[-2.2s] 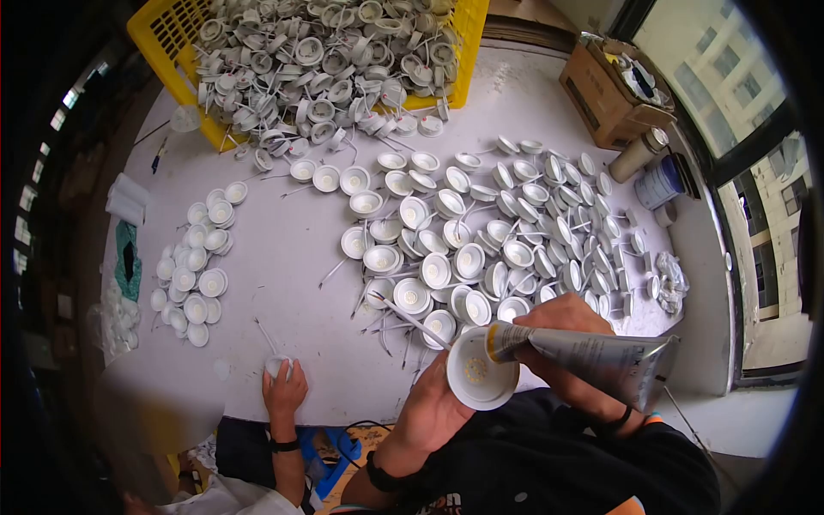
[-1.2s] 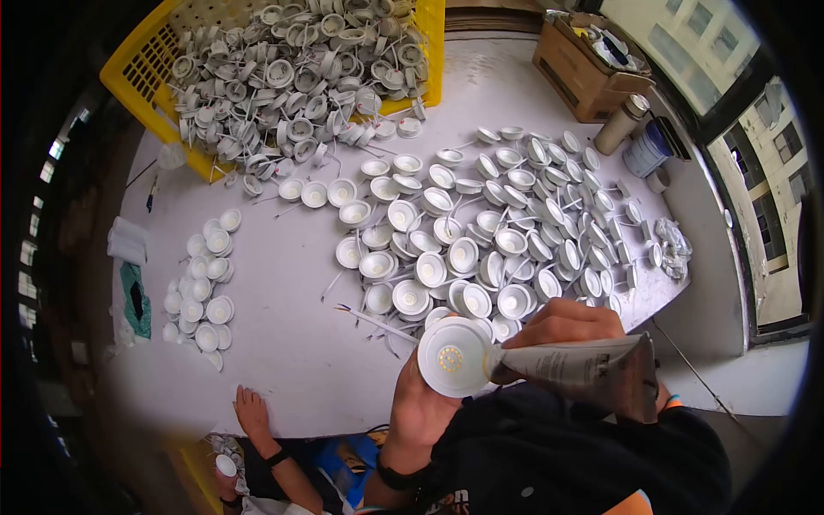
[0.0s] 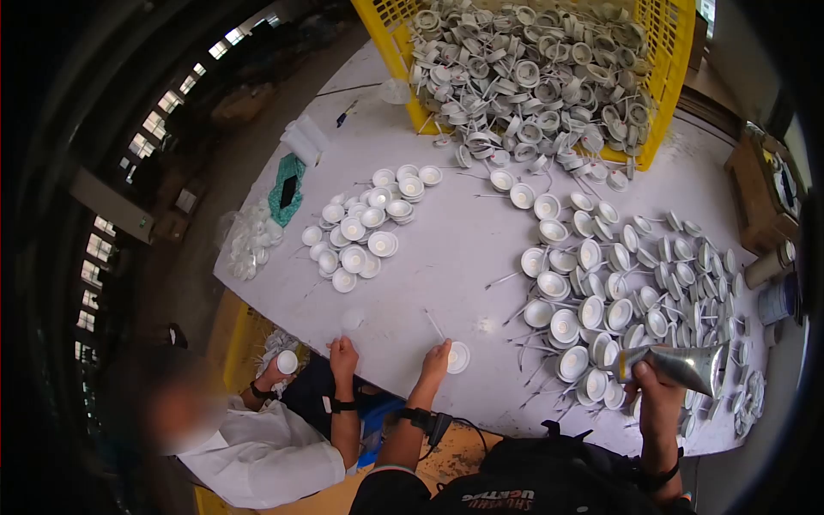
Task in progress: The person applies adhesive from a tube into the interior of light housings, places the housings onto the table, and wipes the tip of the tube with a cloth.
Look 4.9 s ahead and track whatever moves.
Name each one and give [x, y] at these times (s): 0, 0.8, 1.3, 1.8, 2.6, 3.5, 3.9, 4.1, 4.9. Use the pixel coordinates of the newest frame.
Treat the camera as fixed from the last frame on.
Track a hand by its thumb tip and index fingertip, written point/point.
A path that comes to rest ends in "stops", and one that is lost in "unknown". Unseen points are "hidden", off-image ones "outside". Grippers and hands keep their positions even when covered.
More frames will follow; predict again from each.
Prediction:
silver adhesive tube: [672, 367] [677, 312] [679, 306] [692, 341] [680, 410] [672, 422] [667, 436] [658, 404] [676, 417]
white round light housing: [353, 259] [353, 259] [358, 262] [419, 307] [597, 406] [590, 403] [590, 400] [588, 402] [445, 349]
left hand: [446, 339]/[450, 351] [351, 259]/[353, 269] [353, 264]/[350, 271] [420, 310]/[425, 291] [564, 390]/[599, 380] [565, 393]/[589, 371] [561, 395]/[587, 369] [556, 396]/[586, 373] [436, 340]/[443, 348]
right hand: [638, 366]/[642, 358] [648, 311]/[645, 311] [648, 306]/[645, 307] [660, 339]/[657, 338] [635, 403]/[646, 383] [640, 403]/[647, 381] [624, 429]/[625, 412] [615, 397]/[618, 382] [640, 408]/[637, 408]

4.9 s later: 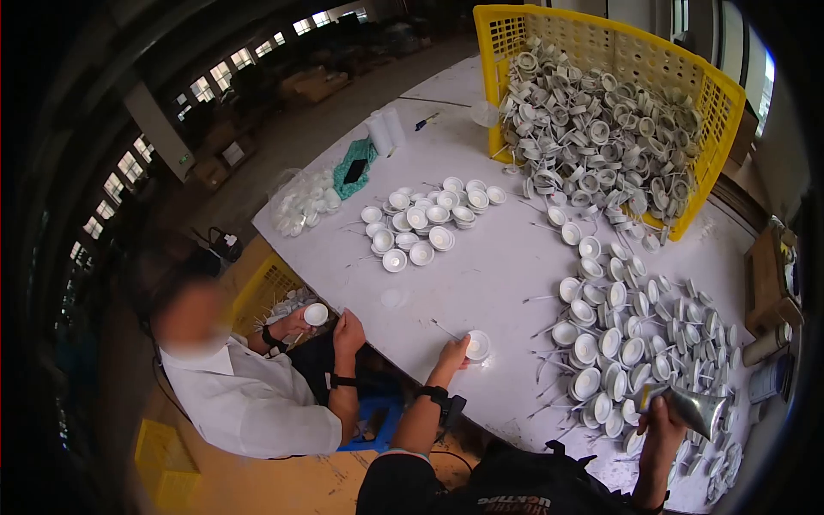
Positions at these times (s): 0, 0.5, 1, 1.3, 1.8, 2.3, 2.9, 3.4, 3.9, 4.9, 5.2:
silver adhesive tube: [686, 408] [711, 414] [716, 418] [720, 408] [693, 353] [669, 318] [684, 337] [725, 395] [715, 401] [704, 415] [698, 432]
white round light housing: [442, 238] [442, 238] [442, 238] [442, 238] [442, 238] [441, 238] [495, 269] [628, 400] [647, 405] [638, 407] [635, 405]
right hand: [658, 397]/[654, 399] [696, 413]/[685, 413] [705, 419]/[696, 421] [709, 408]/[699, 408] [684, 348]/[677, 349] [656, 315]/[653, 314] [670, 334]/[664, 333] [705, 392]/[693, 385] [683, 395]/[690, 377] [685, 401]/[695, 373] [685, 421]/[692, 393]

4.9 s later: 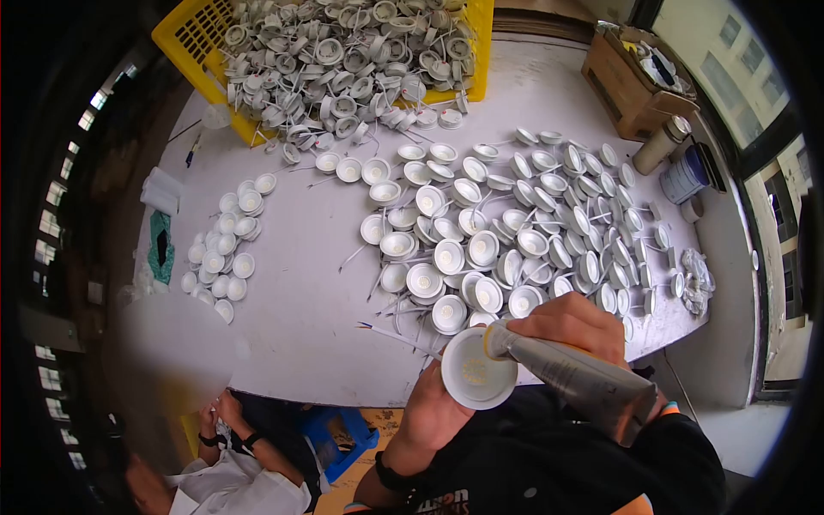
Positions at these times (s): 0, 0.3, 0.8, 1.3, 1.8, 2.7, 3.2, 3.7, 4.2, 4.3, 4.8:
silver adhesive tube: [575, 375] [578, 397] [545, 350] [530, 294] [500, 253] [542, 245] [605, 335] [607, 337] [586, 348] [587, 349] [588, 377]
white round light housing: [479, 368] [470, 370] [460, 366] [361, 345] [337, 341] hidden hidden hidden hidden hidden hidden
white round light housing: [236, 288] [236, 288] [236, 288] [236, 288] [236, 288] [265, 301] [469, 362] [504, 359] [497, 357] [496, 358] [473, 357]
left hand: [436, 363]/[476, 332] [428, 369]/[465, 332] [421, 368]/[455, 334] [336, 338]/[357, 331] [271, 307]/[276, 314] [270, 303]/[277, 293] [424, 351]/[470, 325] [463, 357]/[496, 326] [455, 356]/[491, 327] [453, 356]/[489, 327] [431, 358]/[466, 323]
right hand: [530, 361]/[521, 323] [548, 384]/[534, 351] [482, 360]/[477, 342] [487, 317]/[491, 302] [469, 268]/[471, 273] [503, 256]/[505, 263] [541, 343]/[544, 316] [539, 339]/[540, 317] [520, 347]/[516, 327] [519, 344]/[515, 324] [546, 375]/[535, 344]

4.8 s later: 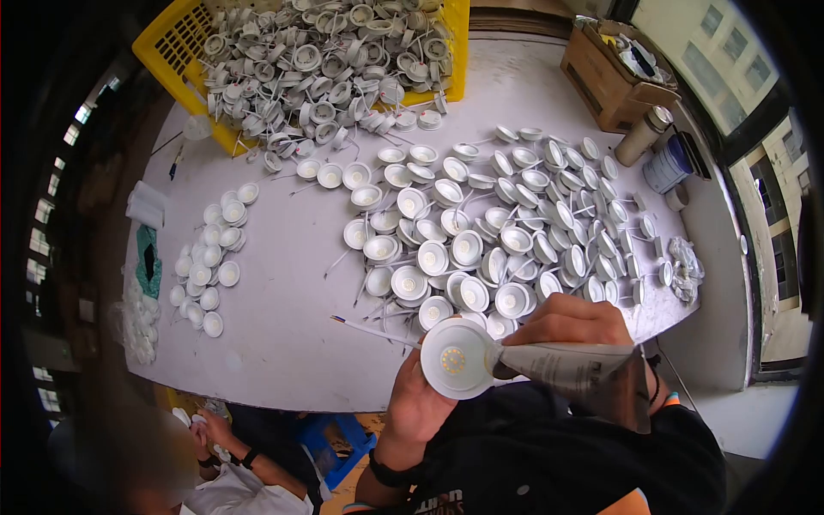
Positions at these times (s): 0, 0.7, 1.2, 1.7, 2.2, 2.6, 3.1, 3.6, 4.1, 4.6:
silver adhesive tube: [575, 373] [568, 314] [537, 298] [500, 245] [469, 214] [514, 232] [591, 298] [594, 320] [587, 317] [580, 324]
white round light housing: [458, 358] [450, 347] [343, 344] [300, 337] stops
white round light housing: [228, 273] [228, 273] [228, 273] [228, 273] [230, 275] [261, 279] [448, 335] [493, 346] [491, 345] [481, 340]
left hand: [416, 361]/[451, 324] [410, 345]/[448, 316] [317, 336]/[343, 325] [261, 324]/[259, 331] [233, 279]/[237, 287] [264, 282]/[276, 277] [407, 321]/[451, 295] [449, 344]/[485, 316] [448, 345]/[483, 317] [437, 341]/[476, 316]
right hand: [532, 373]/[518, 343] [498, 330]/[497, 311] [484, 317]/[487, 304] [459, 261]/[465, 257] [440, 225]/[448, 229] [473, 245]/[476, 249] [527, 313]/[525, 304] [525, 333]/[520, 312] [520, 324]/[515, 303] [509, 329]/[506, 305]

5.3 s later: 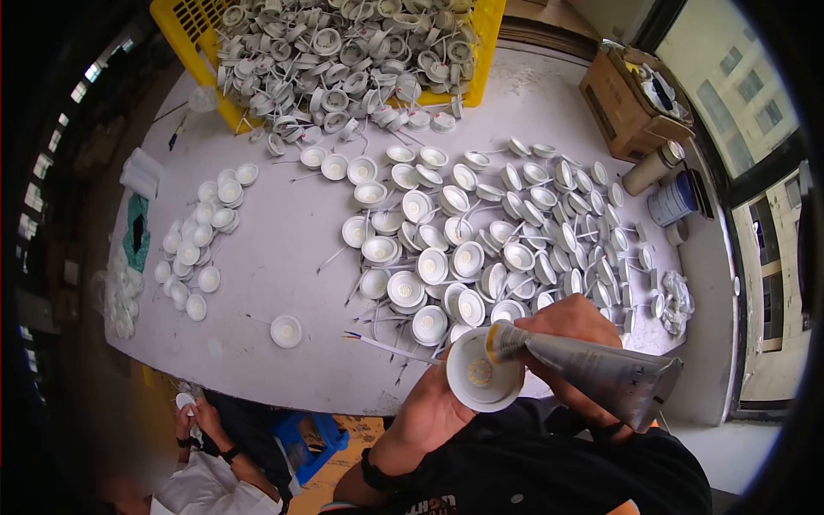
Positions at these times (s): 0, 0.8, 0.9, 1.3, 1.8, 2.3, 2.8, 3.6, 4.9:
silver adhesive tube: [588, 366] [588, 385] [585, 372] [563, 331] [531, 300] [493, 242] [511, 248] [623, 353] [610, 375]
white round light housing: [484, 370] [472, 357] [472, 357] [464, 355] [311, 340] [289, 341] stops
white round light housing: [209, 279] [209, 279] [209, 279] [209, 279] [209, 279] [210, 281] [235, 281] [512, 369] [496, 366]
left hand: [435, 360]/[478, 338] [425, 362]/[455, 328] [426, 361]/[460, 330] [416, 351]/[451, 324] [292, 327]/[310, 331] [212, 286]/[219, 293] [239, 285]/[245, 276] [467, 361]/[505, 338] [457, 367]/[485, 332]
right hand: [524, 356]/[525, 330] [540, 390]/[534, 357] [528, 382]/[522, 370] [500, 335]/[501, 318] [480, 312]/[488, 303] [455, 253]/[466, 236] [473, 254]/[479, 239] [557, 353]/[558, 337] [567, 358]/[565, 329]

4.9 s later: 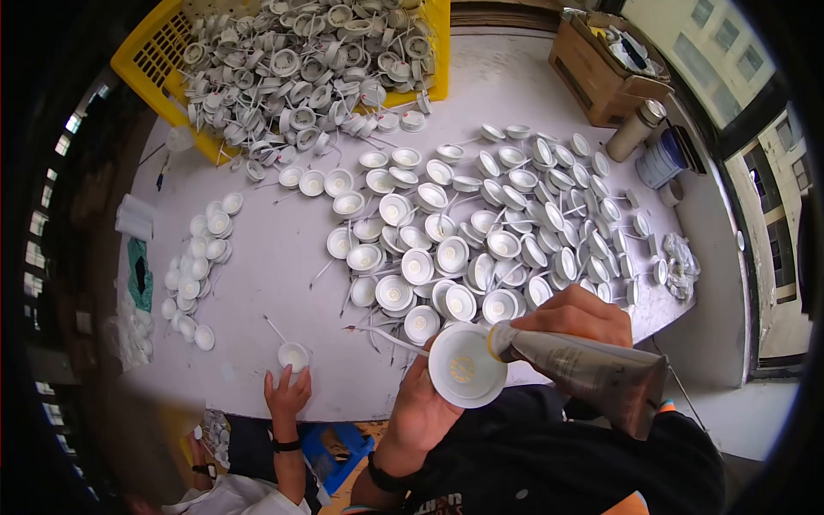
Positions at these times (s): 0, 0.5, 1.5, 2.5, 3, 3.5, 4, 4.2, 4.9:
silver adhesive tube: [582, 370] [576, 344] [522, 322] [433, 236] [539, 293] [609, 350] [592, 362] [586, 364] [565, 386]
white round light housing: [467, 366] [460, 355] [333, 357] [312, 354] stops
white round light housing: [203, 336] [203, 336] [203, 336] [213, 332] [251, 354] [453, 369] [475, 372] [475, 374] [462, 377]
left hand: [424, 370]/[458, 331] [416, 360]/[455, 324] [307, 347]/[331, 339] [215, 338]/[220, 345] [252, 357]/[251, 347] [402, 357]/[451, 325] [430, 368]/[468, 337] [429, 374]/[469, 339] [420, 376]/[461, 339]
right hand: [533, 353]/[524, 325] [504, 378]/[495, 358] [468, 339]/[475, 323] [396, 252]/[411, 247] [478, 306]/[481, 293] [530, 366]/[533, 341] [518, 357]/[515, 339] [513, 357]/[511, 339] [508, 370]/[502, 333]

